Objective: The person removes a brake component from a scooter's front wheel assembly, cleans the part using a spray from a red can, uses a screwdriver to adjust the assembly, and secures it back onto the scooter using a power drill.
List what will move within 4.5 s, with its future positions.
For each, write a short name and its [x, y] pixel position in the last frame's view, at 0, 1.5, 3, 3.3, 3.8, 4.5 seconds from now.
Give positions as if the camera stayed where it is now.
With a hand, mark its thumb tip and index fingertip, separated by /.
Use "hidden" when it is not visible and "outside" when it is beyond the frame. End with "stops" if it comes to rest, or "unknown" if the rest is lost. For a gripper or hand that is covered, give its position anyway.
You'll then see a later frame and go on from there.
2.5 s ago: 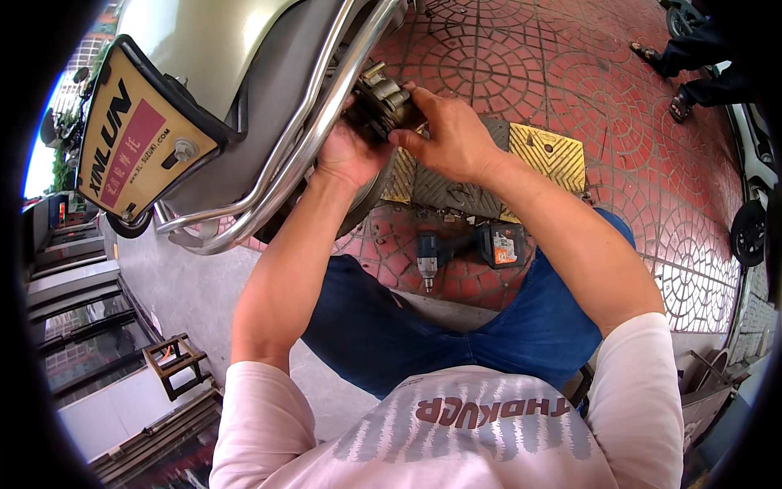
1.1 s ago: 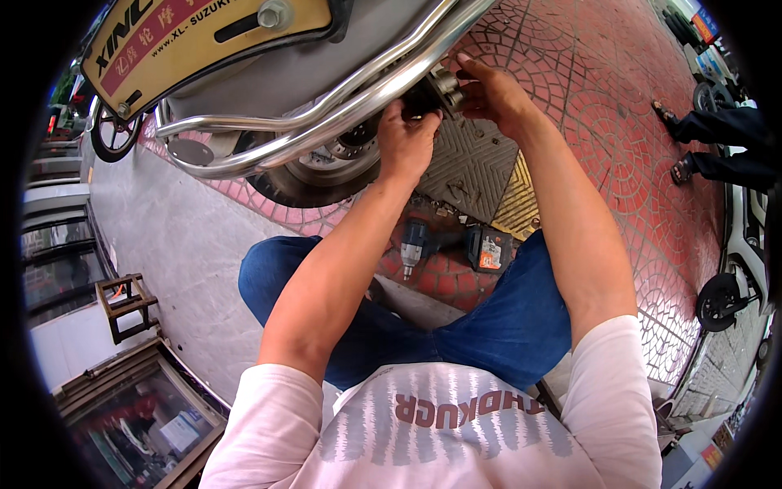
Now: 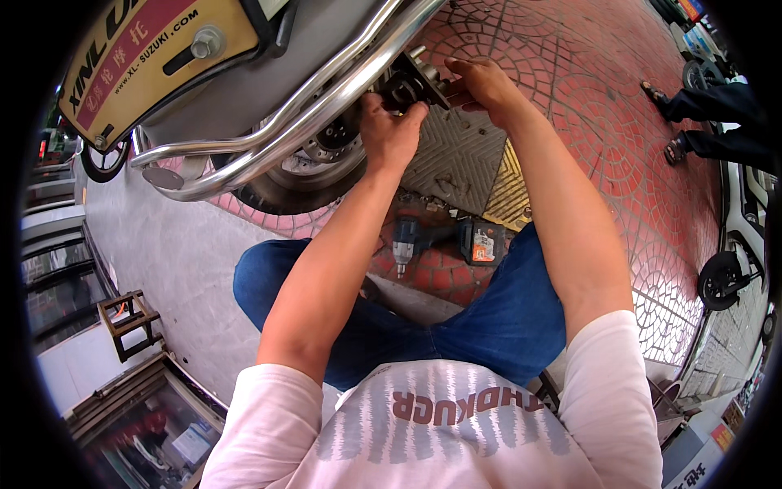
metal brake caliper: [412, 84] [417, 65] hidden hidden hidden hidden
left hand: [420, 102]/[398, 98] [382, 81]/[386, 81] outside/[389, 465] outside outside outside
right hand: [450, 60]/[445, 73] [488, 114]/[487, 105] [171, 440]/[170, 433] outside outside unknown

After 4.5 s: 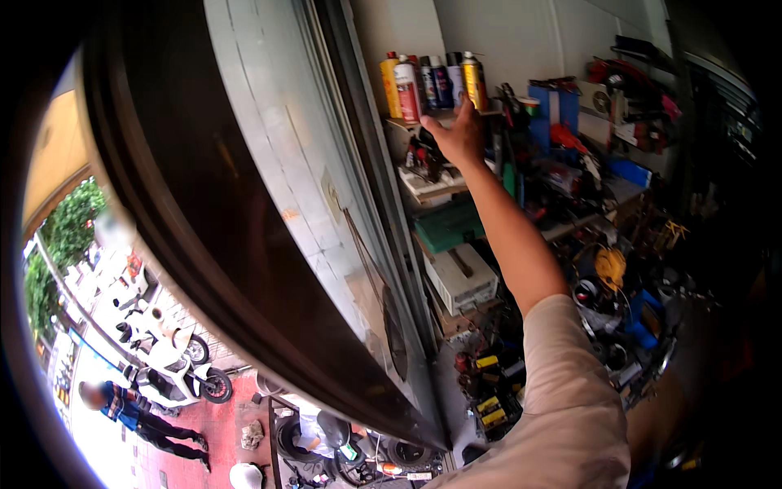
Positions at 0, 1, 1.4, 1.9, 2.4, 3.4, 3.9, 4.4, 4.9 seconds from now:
red spray can: [407, 92] [318, 428] outside outside outside outside outside outside outside
left hand: [342, 462]/[344, 463] outside outside unknown
right hand: [424, 120]/[463, 95] [414, 329]/[449, 255] outside/[264, 483] outside outside outside outside outside outside

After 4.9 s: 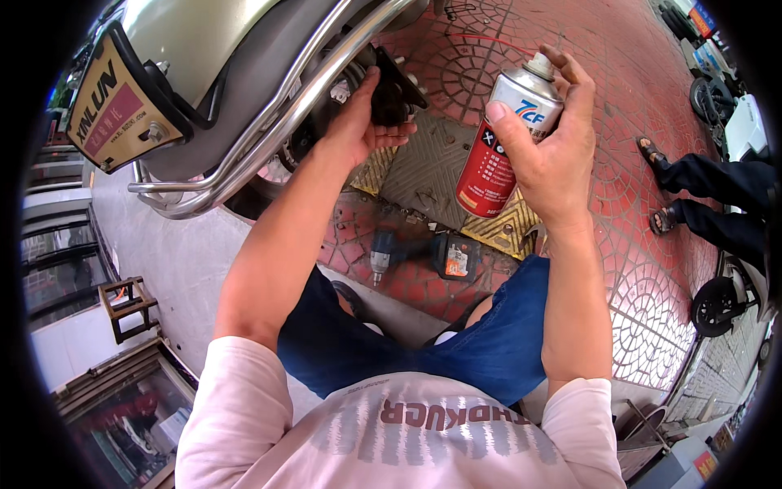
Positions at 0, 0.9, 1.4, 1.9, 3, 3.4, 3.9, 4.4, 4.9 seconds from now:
metal brake caliper: [392, 93] [374, 108] [380, 102] [383, 102] stops
red spray can: [507, 142] [435, 167] [442, 169] [444, 169] [444, 166] [461, 177] [455, 178] [463, 180] [467, 185]
right hand: [497, 104]/[551, 55] [419, 152]/[437, 90] [425, 152]/[445, 90] [423, 148]/[449, 89] [421, 146]/[451, 84] [439, 159]/[465, 95] [434, 164]/[456, 101] [440, 158]/[466, 97] [448, 164]/[473, 105]

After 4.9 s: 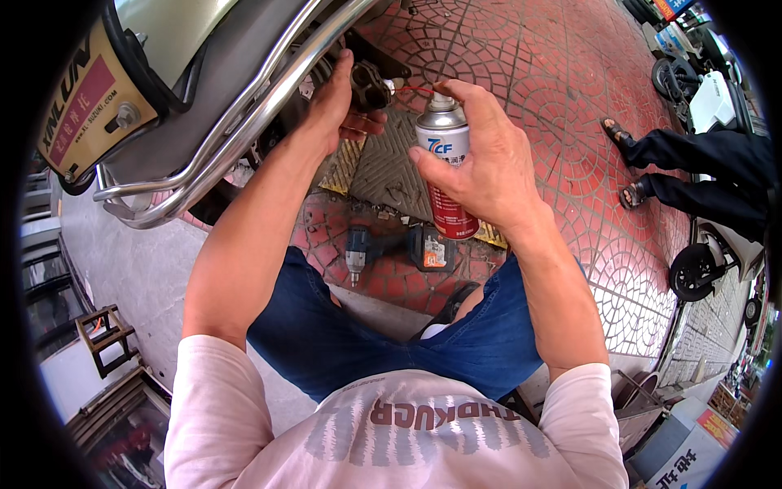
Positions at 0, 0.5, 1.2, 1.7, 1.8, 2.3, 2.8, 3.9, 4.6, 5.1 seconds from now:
metal brake caliper: [370, 81] [364, 72] [344, 54] [344, 52] [342, 51] [350, 62] [353, 68] [359, 71] [360, 92] [355, 80]
red spray can: [448, 169] [449, 162] [420, 154] [410, 150] [408, 149] [427, 154] [411, 148] [442, 167] [492, 147] [495, 140]
left hand: [346, 54]/[378, 91] [332, 51]/[376, 87] [311, 39]/[345, 64] [315, 41]/[348, 60] [313, 42]/[353, 61] [324, 49]/[362, 77] [326, 43]/[371, 81] [333, 48]/[371, 87] [355, 78]/[344, 86] [349, 79]/[351, 85]
right hand: [428, 149]/[451, 88] [425, 144]/[457, 74] [392, 143]/[424, 69] [382, 142]/[408, 70] [380, 141]/[408, 72] [399, 142]/[431, 69] [388, 138]/[405, 75] [415, 151]/[437, 83] [471, 112]/[518, 42] [484, 111]/[525, 52]

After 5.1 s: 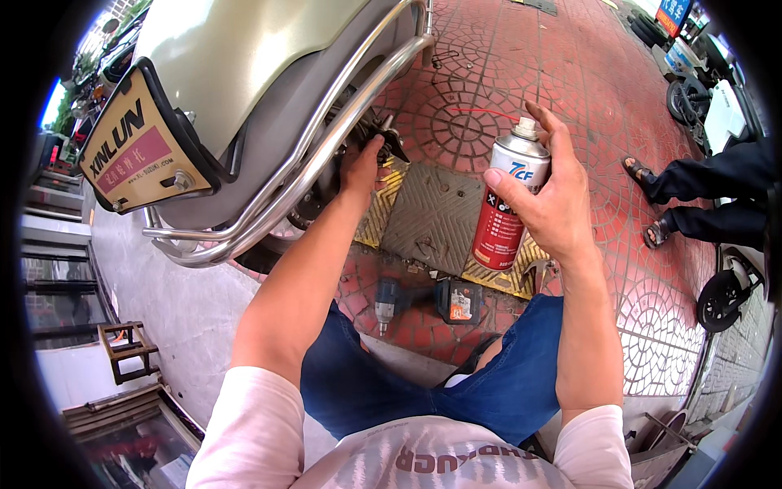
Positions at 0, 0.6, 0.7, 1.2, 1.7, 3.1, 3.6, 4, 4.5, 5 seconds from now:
metal brake caliper: [382, 142] [374, 139] [370, 139] [386, 125] hidden hidden hidden hidden hidden hidden
red spray can: [508, 200] [505, 186] [506, 179] [531, 178] [493, 438] outside outside hidden hidden hidden
left hand: [379, 138]/[380, 143] [378, 152]/[359, 139] [382, 157]/[359, 141] [450, 262]/[431, 235] [208, 373]/[215, 345] outside unknown
right hand: [496, 174]/[533, 110] [493, 158]/[538, 104] [495, 156]/[543, 102] [517, 179]/[578, 129] [483, 435]/[578, 424] outside outside unknown

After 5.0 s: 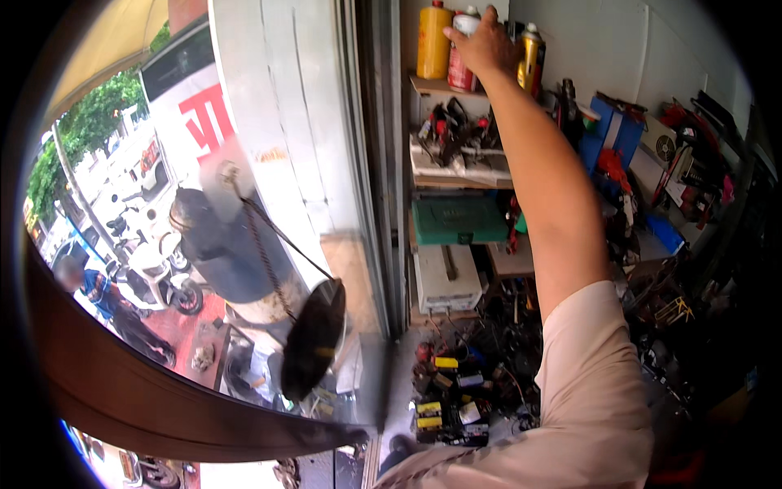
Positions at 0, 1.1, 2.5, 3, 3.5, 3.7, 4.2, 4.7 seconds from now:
yellow-handled screwdriver: hidden hidden [563, 388] hidden hidden hidden [144, 423] [119, 423]
left hand: [344, 448]/[347, 451] [534, 280]/[528, 279] [533, 270]/[523, 269] outside outside outside outside outside
right hand: [452, 33]/[493, 14] [552, 450]/[555, 453] [577, 394]/[586, 389] [474, 468]/[477, 465] [356, 488]/[363, 485] [341, 468]/[347, 465] [142, 430]/[141, 420] [116, 429]/[120, 424]

